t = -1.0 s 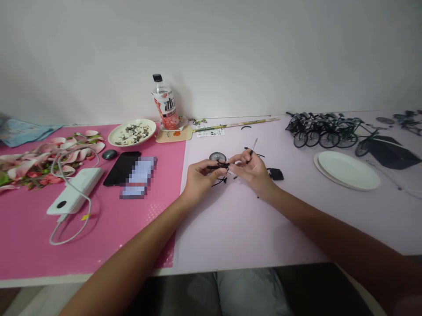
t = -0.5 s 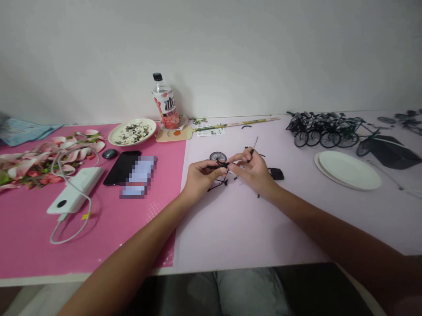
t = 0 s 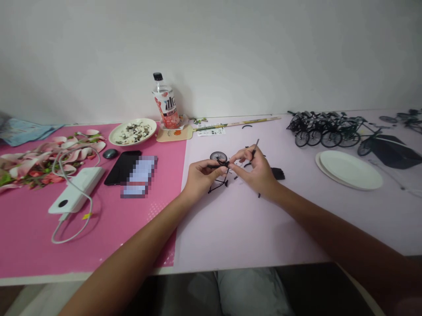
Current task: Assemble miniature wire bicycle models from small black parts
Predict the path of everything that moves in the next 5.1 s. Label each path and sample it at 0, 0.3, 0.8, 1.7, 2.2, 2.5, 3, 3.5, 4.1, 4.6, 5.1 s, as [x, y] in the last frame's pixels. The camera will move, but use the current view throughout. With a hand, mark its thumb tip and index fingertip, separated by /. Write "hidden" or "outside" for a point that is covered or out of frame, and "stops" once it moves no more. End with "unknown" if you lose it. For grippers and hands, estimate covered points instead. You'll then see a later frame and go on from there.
small thin screwdriver: [255, 150] [255, 151] [254, 148] [253, 150] [254, 150] [255, 149] [255, 148] [254, 148] [251, 141] [244, 155] [251, 153]
left hand: [231, 169]/[224, 166] [231, 169]/[225, 166] [231, 168]/[224, 165] [232, 168]/[226, 166] [232, 169]/[226, 167] [232, 169]/[226, 167] [232, 170]/[227, 167] [232, 170]/[227, 166] [224, 165]/[219, 164] [220, 162]/[217, 158] [222, 164]/[219, 160]
right hand: [231, 165]/[248, 162] [230, 164]/[249, 163] [231, 162]/[248, 161] [232, 162]/[249, 160] [231, 164]/[250, 161] [231, 163]/[250, 162] [232, 164]/[251, 162] [228, 165]/[249, 160] [253, 141]/[249, 151] [237, 156]/[235, 158] [243, 156]/[245, 158]

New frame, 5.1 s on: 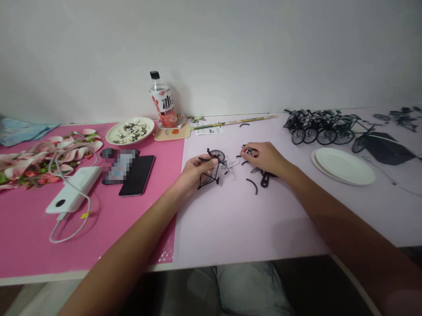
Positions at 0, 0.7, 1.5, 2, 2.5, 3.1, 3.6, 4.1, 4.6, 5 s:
miniature black bicycle frame with wheel: [210, 170] [213, 172] [218, 168] stops
left hand: [219, 162]/[216, 158] [222, 164]/[220, 161] [230, 166]/[224, 162] [233, 169]/[228, 162] [231, 166]/[225, 162] [233, 167]/[228, 165] [233, 168]/[224, 167] [234, 169]/[225, 169] [232, 168]/[226, 165] [230, 166]/[225, 162]
right hand: [240, 154]/[242, 156] [238, 161]/[239, 162] [229, 161]/[228, 163] [230, 159]/[230, 163] [229, 158]/[229, 161] [230, 158]/[229, 161] [229, 158]/[229, 161] [229, 159]/[230, 163] [229, 159]/[228, 161] [228, 159]/[225, 160]

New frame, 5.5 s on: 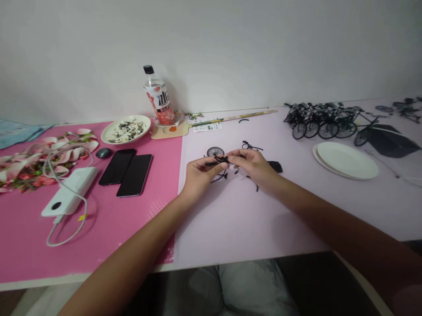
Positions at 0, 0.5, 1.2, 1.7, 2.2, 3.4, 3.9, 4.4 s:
miniature black bicycle frame with wheel: [219, 167] [218, 167] [218, 166] [218, 167] [215, 164] [201, 160] [200, 162] [200, 163]
left hand: [230, 165]/[225, 160] [229, 166]/[224, 160] [230, 166]/[225, 160] [229, 166]/[225, 161] [228, 164]/[224, 160] [204, 148]/[199, 146] [204, 149]/[198, 149] [207, 152]/[201, 153]
right hand: [226, 158]/[225, 160] [225, 159]/[226, 162] [226, 160]/[226, 161] [225, 161]/[225, 161] [226, 161]/[224, 160] [236, 148]/[232, 152] [217, 179]/[212, 181] [215, 179]/[215, 183]

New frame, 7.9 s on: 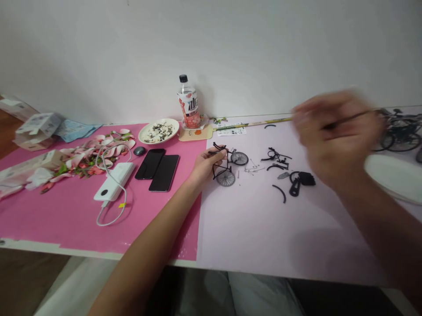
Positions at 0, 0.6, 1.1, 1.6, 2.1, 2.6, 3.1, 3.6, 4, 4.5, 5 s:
miniature black bicycle frame with wheel: [223, 165] [223, 167] [224, 167] [239, 168] [243, 170] [244, 170] [243, 171] stops
left hand: [228, 153]/[223, 152] [228, 154]/[225, 152] [232, 155]/[229, 153] [251, 163]/[243, 160] [256, 169]/[247, 165] [257, 169]/[249, 165] [258, 171]/[250, 167] [256, 171]/[250, 166] [254, 168]/[248, 164] [255, 170]/[248, 165] [253, 167]/[246, 165]
right hand: [273, 138]/[270, 132] [242, 185]/[238, 189] [243, 176]/[241, 182] [255, 159]/[253, 162] [251, 161]/[250, 164] [252, 161]/[250, 164] [252, 162]/[249, 164] [251, 163]/[248, 165] stops

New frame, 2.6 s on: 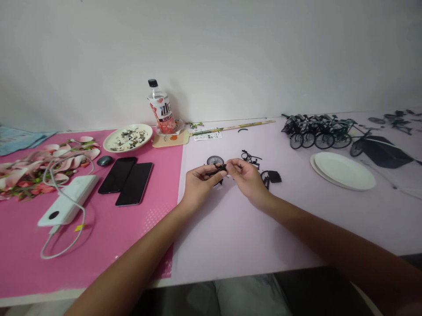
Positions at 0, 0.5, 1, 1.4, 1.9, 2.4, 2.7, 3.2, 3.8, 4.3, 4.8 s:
miniature black bicycle frame with wheel: [218, 174] [218, 175] [217, 175] [215, 175] [217, 175] [216, 178] [213, 179] [214, 181] stops
small thin screwdriver: hidden hidden hidden hidden hidden hidden hidden [240, 162] [237, 163] [236, 165] [234, 170]
left hand: [229, 173]/[223, 169] [230, 174]/[223, 171] [229, 174]/[223, 170] [226, 172]/[222, 168] [228, 174]/[222, 169] [225, 171]/[220, 169] [220, 166]/[216, 168] [223, 170]/[222, 171] stops

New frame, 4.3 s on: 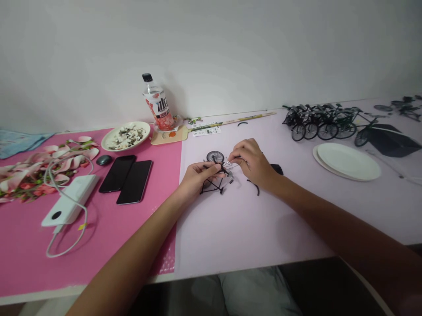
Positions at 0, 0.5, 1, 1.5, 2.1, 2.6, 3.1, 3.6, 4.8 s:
small thin screwdriver: [236, 159] [234, 165] [235, 163] [242, 160] [237, 161] [234, 166] stops
left hand: [222, 166]/[221, 167] [223, 166]/[222, 167] [224, 167]/[222, 168] [223, 168]/[222, 169] [224, 169]/[224, 170] stops
right hand: [233, 156]/[229, 163] [232, 158]/[229, 166] [233, 156]/[229, 165] [231, 160]/[231, 163] [233, 161]/[233, 168] [232, 163]/[234, 168] [232, 166]/[235, 169] [232, 167]/[238, 172] [232, 166]/[231, 171]

